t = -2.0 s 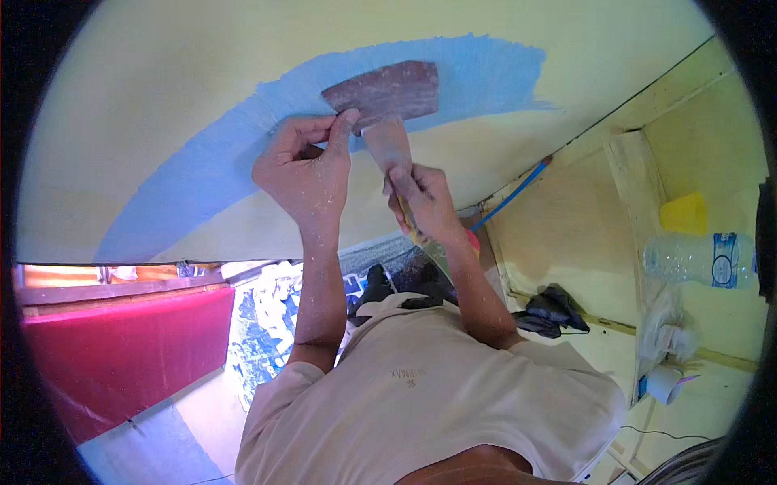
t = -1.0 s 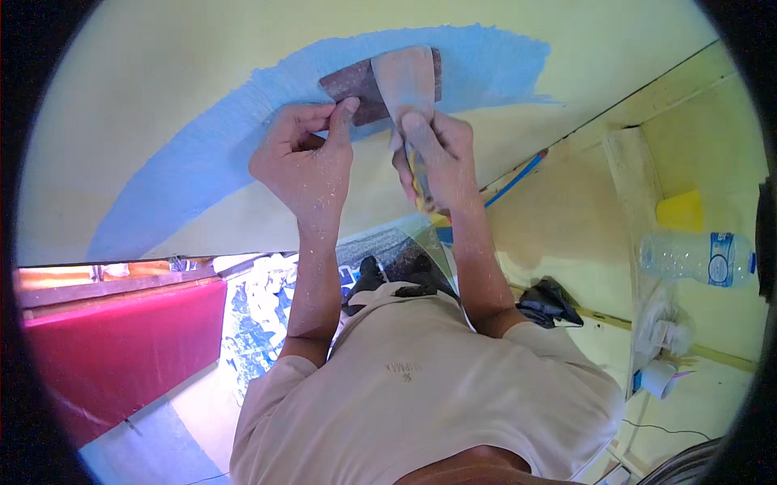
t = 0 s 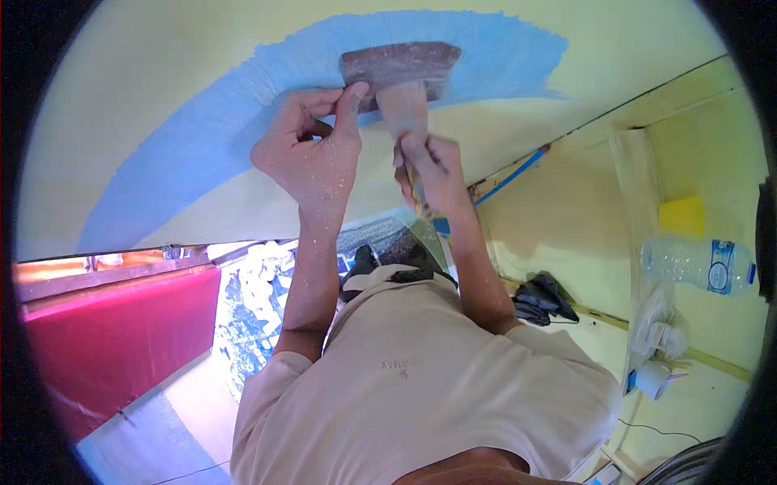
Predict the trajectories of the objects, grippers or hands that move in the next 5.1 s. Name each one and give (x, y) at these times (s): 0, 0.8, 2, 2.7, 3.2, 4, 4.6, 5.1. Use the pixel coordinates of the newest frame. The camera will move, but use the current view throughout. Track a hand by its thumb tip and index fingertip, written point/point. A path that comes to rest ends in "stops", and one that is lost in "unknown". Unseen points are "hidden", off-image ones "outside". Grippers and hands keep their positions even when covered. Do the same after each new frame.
putty knife with yellow handle: (409, 138) (493, 135) (534, 136) (539, 135) stops
dark reddish-brown sandpaper piece: (399, 72) (411, 112) (420, 221) (423, 214) (425, 213) (432, 204) (420, 200) (406, 207)
left hand: (357, 88)/(340, 97) (376, 132)/(341, 107) (409, 222)/(407, 220) (410, 207)/(397, 187) (428, 215)/(404, 186) (432, 216)/(409, 176) (423, 205)/(398, 165) (412, 214)/(384, 169)
right hand: (408, 134)/(400, 163) (460, 148)/(466, 151) (539, 131)/(523, 129) (542, 130)/(528, 135) (540, 124)/(526, 131) (543, 128)/(530, 136) stops

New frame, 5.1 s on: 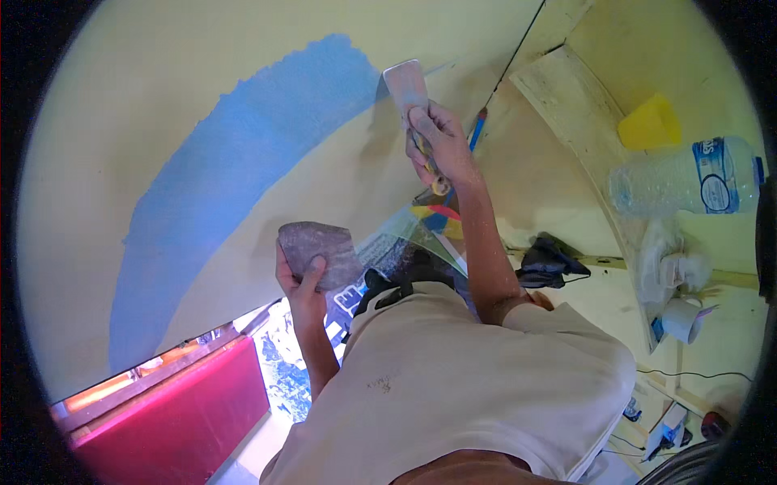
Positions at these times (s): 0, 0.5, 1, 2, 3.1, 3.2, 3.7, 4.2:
dark reddish-brown sandpaper piece: (319, 255) (327, 258) (303, 261) (324, 256) (334, 256) (337, 254) (336, 252) (331, 257)
left hand: (322, 261)/(292, 228) (329, 266)/(296, 235) (301, 265)/(272, 242) (327, 264)/(293, 234) (338, 261)/(309, 230) (342, 261)/(315, 228) (342, 259)/(313, 226) (336, 265)/(305, 229)

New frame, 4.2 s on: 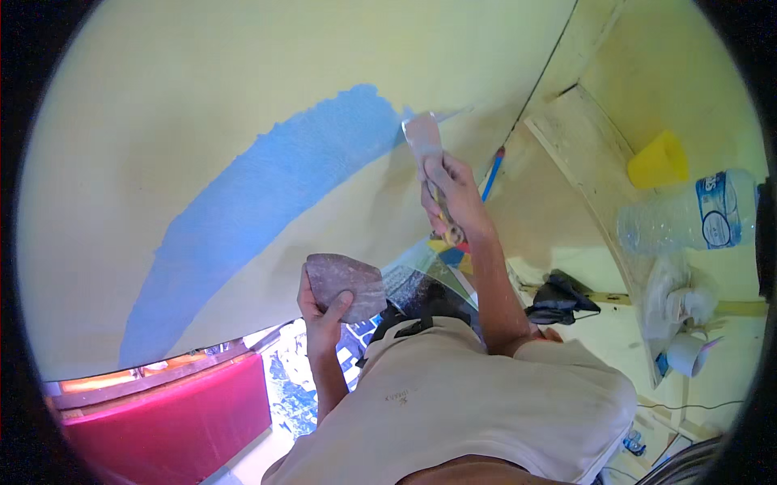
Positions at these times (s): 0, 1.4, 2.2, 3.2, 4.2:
putty knife with yellow handle: (431, 169) (430, 165) (427, 149) (428, 167) (431, 160)
dark reddish-brown sandpaper piece: (345, 286) (337, 284) (322, 282) (333, 287) (340, 298)
left hand: (349, 294)/(321, 258) (337, 288)/(314, 252) (324, 291)/(300, 258) (337, 296)/(310, 259) (346, 307)/(319, 269)

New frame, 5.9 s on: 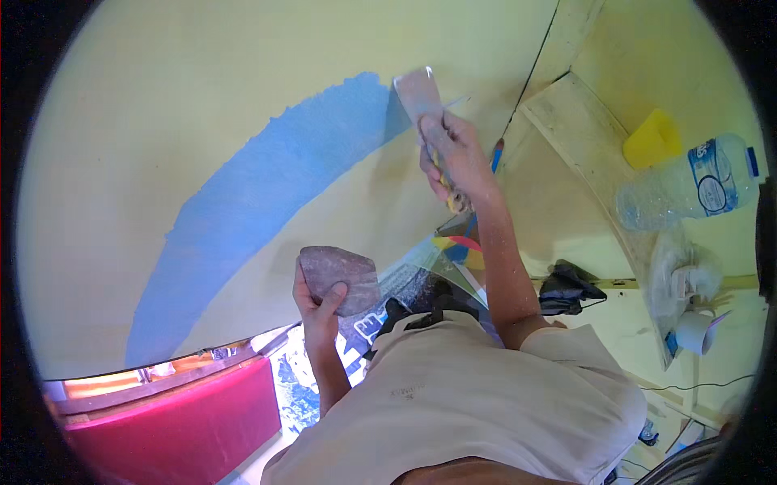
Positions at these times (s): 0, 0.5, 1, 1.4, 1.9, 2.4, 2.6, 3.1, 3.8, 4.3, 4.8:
putty knife with yellow handle: (430, 126) (428, 135) (430, 132) (421, 121) (426, 120) (425, 114) (435, 118) (434, 114) (443, 116) (437, 112) (435, 121)
dark reddish-brown sandpaper piece: (339, 279) (323, 277) (336, 280) (347, 276) (350, 281) (358, 282) (358, 282) (362, 276) (372, 268) stops
left hand: (342, 287)/(312, 252) (325, 281)/(291, 251) (338, 287)/(307, 252) (350, 285)/(318, 252) (353, 290)/(316, 264) (361, 288)/(327, 263) (361, 287)/(326, 260) (365, 283)/(331, 255) (375, 276)/(341, 247) stops
right hand: (425, 126)/(423, 147) (425, 126)/(421, 147) (421, 122)/(420, 142) (414, 115)/(415, 136) (421, 116)/(422, 138) (419, 110)/(422, 130) (427, 111)/(428, 129) (428, 108)/(431, 127) (434, 109)/(433, 126) (427, 110)/(431, 130) (426, 113)/(429, 135)

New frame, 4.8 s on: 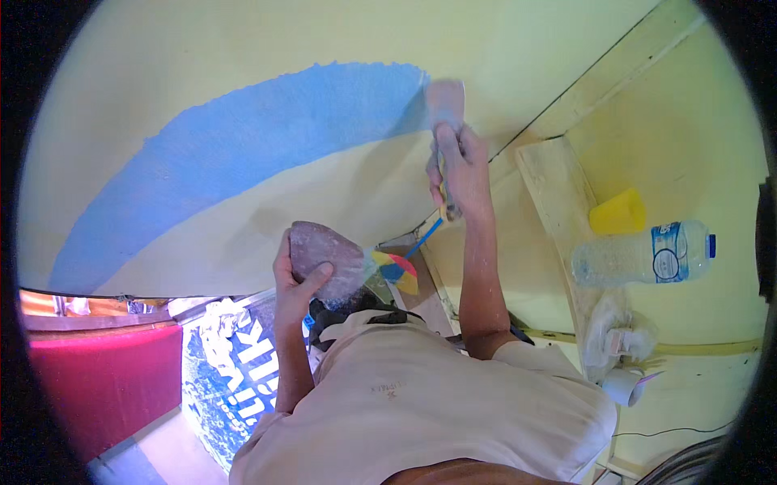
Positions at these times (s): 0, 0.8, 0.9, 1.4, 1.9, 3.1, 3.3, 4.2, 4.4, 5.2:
putty knife with yellow handle: (446, 136) (444, 127) (438, 129) (414, 136) (402, 133) (407, 127) (425, 128) (438, 133) (436, 133) (450, 128)
dark reddish-brown sandpaper piece: (327, 258) (329, 252) (326, 254) (299, 260) (283, 271) (263, 292) (258, 292) (261, 293) (265, 292) (297, 268)
left hand: (331, 264)/(307, 226) (333, 262)/(308, 222) (329, 263)/(305, 223) (303, 269)/(283, 232) (287, 280)/(269, 244) (264, 303)/(244, 260) (259, 304)/(236, 259) (263, 306)/(243, 260) (266, 304)/(244, 260) (300, 276)/(275, 238)
right hand: (441, 125)/(435, 146) (442, 116)/(435, 137) (439, 118)/(433, 139) (414, 120)/(407, 144) (407, 116)/(399, 140) (414, 112)/(402, 132) (434, 109)/(420, 129) (446, 115)/(433, 135) stops

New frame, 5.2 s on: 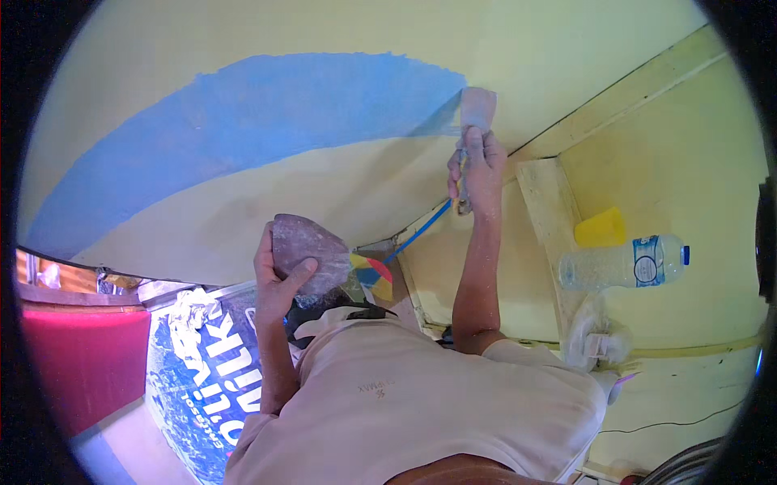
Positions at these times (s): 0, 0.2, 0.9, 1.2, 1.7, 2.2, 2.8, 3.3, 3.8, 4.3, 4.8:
putty knife with yellow handle: (472, 138) (472, 139) (476, 134) (477, 136) (475, 139) (475, 137) (481, 134) (331, 175) (254, 183) (253, 191) (247, 172)
dark reddish-brown sandpaper piece: (311, 252) (331, 245) (352, 232) (352, 233) (339, 234) (333, 234) (309, 243) (223, 249) (189, 264) stops
left hand: (315, 261)/(289, 220) (334, 252)/(306, 215) (359, 238)/(333, 206) (357, 240)/(334, 207) (344, 241)/(323, 206) (338, 243)/(318, 205) (311, 249)/(291, 211) (221, 255)/(202, 228) (189, 269)/(171, 238) (189, 264)/(176, 233) (188, 268)/(175, 227)
right hand: (473, 128)/(459, 141) (473, 129)/(458, 143) (474, 127)/(460, 142) (478, 125)/(463, 140) (478, 128)/(462, 142) (478, 124)/(462, 139) (481, 125)/(467, 139) (326, 178)/(317, 174) (245, 186)/(242, 184) (242, 192)/(241, 189) (237, 174)/(233, 174)

